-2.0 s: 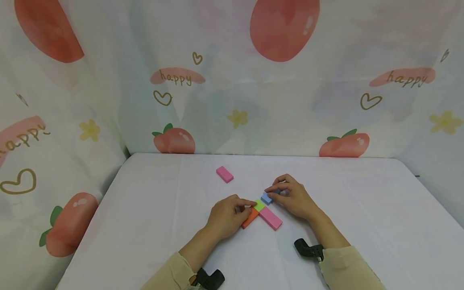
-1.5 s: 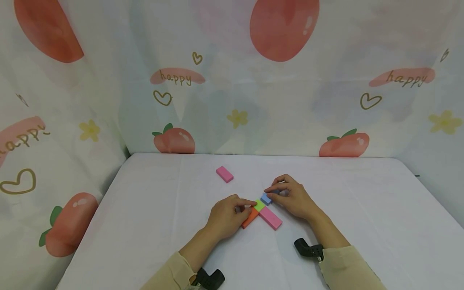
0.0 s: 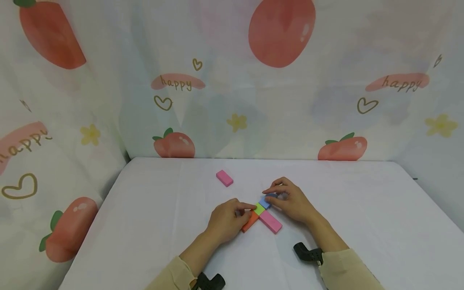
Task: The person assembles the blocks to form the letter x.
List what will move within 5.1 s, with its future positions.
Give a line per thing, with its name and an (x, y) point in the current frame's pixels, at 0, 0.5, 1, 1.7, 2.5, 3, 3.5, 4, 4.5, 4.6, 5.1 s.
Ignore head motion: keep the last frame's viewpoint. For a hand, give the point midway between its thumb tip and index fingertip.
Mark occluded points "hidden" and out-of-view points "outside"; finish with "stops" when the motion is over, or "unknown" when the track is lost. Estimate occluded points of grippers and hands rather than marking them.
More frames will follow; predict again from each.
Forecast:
left hand: (262, 211) (262, 211) (262, 212) (262, 212) (262, 212) (262, 212) (262, 210) (254, 200) (246, 189) (244, 187) (240, 181)
right hand: (273, 196) (274, 195) (273, 198) (274, 199) (271, 218) (273, 218) stops

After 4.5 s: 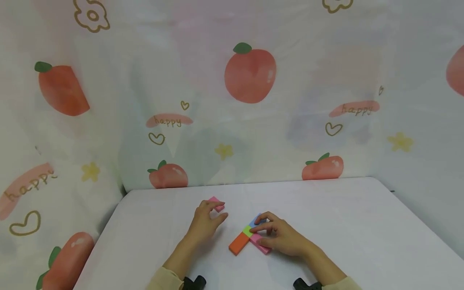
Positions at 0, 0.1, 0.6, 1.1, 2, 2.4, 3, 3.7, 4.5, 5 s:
left hand: (234, 209) (232, 207) (229, 202) (228, 201) (227, 203) (228, 203) (229, 203) stops

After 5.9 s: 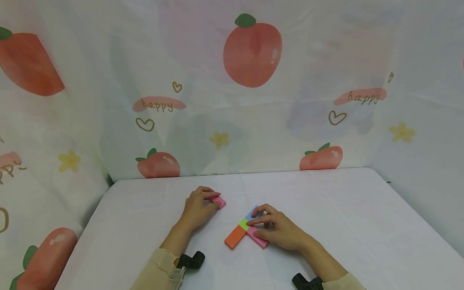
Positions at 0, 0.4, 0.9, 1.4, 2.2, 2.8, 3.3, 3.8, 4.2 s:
pink rectangular block: (218, 201) (218, 201) (219, 203) (221, 203) (222, 204) (223, 205) stops
left hand: (229, 198) (230, 199) (231, 200) (232, 201) (233, 202) (234, 203) stops

